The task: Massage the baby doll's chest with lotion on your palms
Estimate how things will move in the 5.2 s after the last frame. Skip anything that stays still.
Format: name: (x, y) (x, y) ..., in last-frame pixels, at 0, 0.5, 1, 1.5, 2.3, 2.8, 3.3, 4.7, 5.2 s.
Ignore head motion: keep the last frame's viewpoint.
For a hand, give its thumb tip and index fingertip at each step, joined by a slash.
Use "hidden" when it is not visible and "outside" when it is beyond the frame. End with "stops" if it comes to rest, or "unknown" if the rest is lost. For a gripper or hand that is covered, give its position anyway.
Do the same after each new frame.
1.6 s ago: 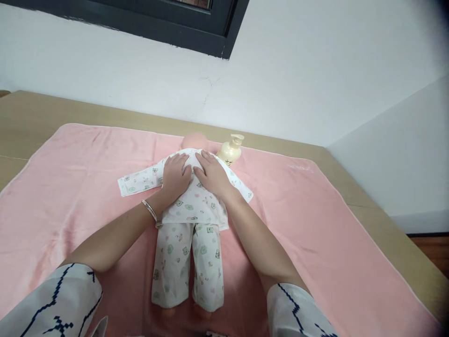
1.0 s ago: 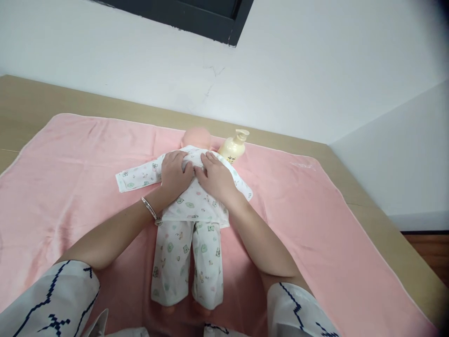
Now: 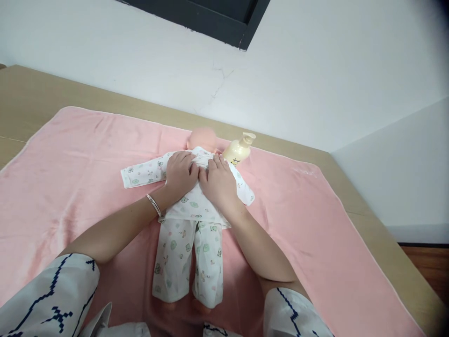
right hand: (202, 167)/(209, 159) (203, 166)/(211, 161) (202, 169)/(207, 160) (202, 167)/(206, 156) (203, 170)/(204, 158) (202, 170)/(202, 160) (200, 166)/(203, 154) (202, 166)/(204, 152) (202, 167)/(204, 157)

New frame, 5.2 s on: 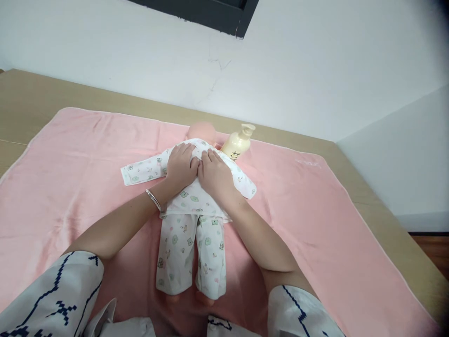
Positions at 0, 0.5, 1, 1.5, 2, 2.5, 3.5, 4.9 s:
left hand: (193, 158)/(197, 149) (194, 159)/(197, 155) (193, 159)/(196, 155) (193, 158)/(195, 150) (192, 159)/(195, 154) (190, 152)/(192, 143) (211, 167)/(207, 150) (189, 134)/(206, 139)
right hand: (201, 162)/(203, 151) (201, 164)/(201, 156) (201, 162)/(202, 153) (201, 160)/(207, 147) (201, 162)/(210, 151) (203, 158)/(199, 145) (233, 144)/(230, 123) (240, 145)/(238, 126)

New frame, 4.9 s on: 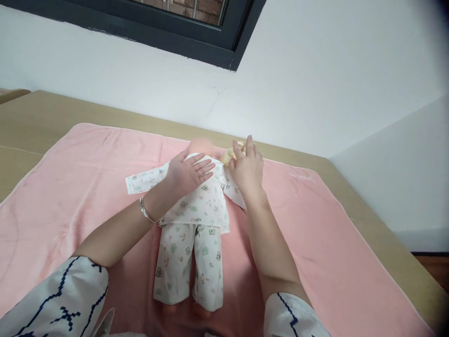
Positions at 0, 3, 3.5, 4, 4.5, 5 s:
left hand: (190, 149)/(206, 153) (227, 205)/(247, 202) unknown
right hand: (236, 159)/(234, 143) (164, 318)/(144, 279) (193, 269)/(180, 214) (173, 237)/(182, 186) (194, 182)/(187, 168) (194, 183)/(190, 169)

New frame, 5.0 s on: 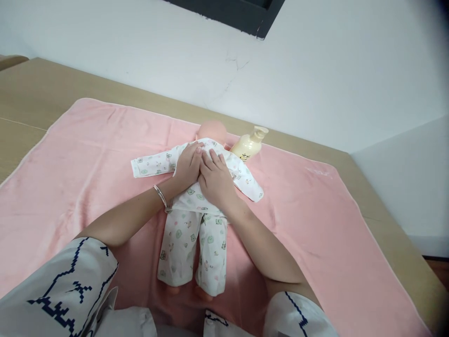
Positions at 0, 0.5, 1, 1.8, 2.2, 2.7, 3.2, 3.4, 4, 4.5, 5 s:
left hand: (199, 147)/(206, 146) (200, 148)/(205, 146) (202, 150)/(206, 146) (207, 157)/(207, 148) (205, 158)/(204, 149) stops
right hand: (202, 170)/(199, 154) (202, 171)/(197, 155) (200, 171)/(197, 155) (213, 160)/(210, 149) (212, 161)/(211, 151) (214, 161)/(213, 161) (213, 161)/(214, 153) (212, 162)/(217, 152) (213, 161)/(214, 159) (210, 164)/(213, 150) (208, 164)/(208, 151)

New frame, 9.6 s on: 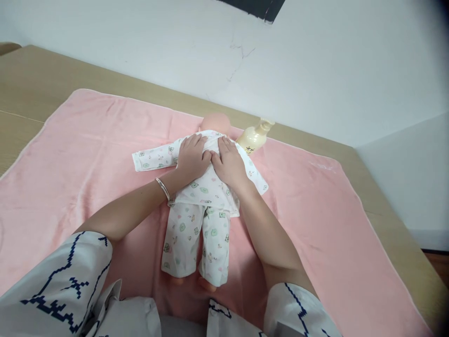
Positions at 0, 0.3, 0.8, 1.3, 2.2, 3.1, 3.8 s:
left hand: (205, 151)/(207, 139) (207, 151)/(212, 145) (205, 150)/(209, 140) (206, 145)/(208, 139) (207, 145)/(207, 140) (230, 120)/(240, 115) (233, 110)/(248, 114)
right hand: (213, 151)/(218, 138) (214, 155)/(216, 145) (213, 153)/(216, 139) (214, 154)/(211, 142) (220, 152)/(214, 140) (261, 138)/(268, 112) (252, 134)/(260, 115)

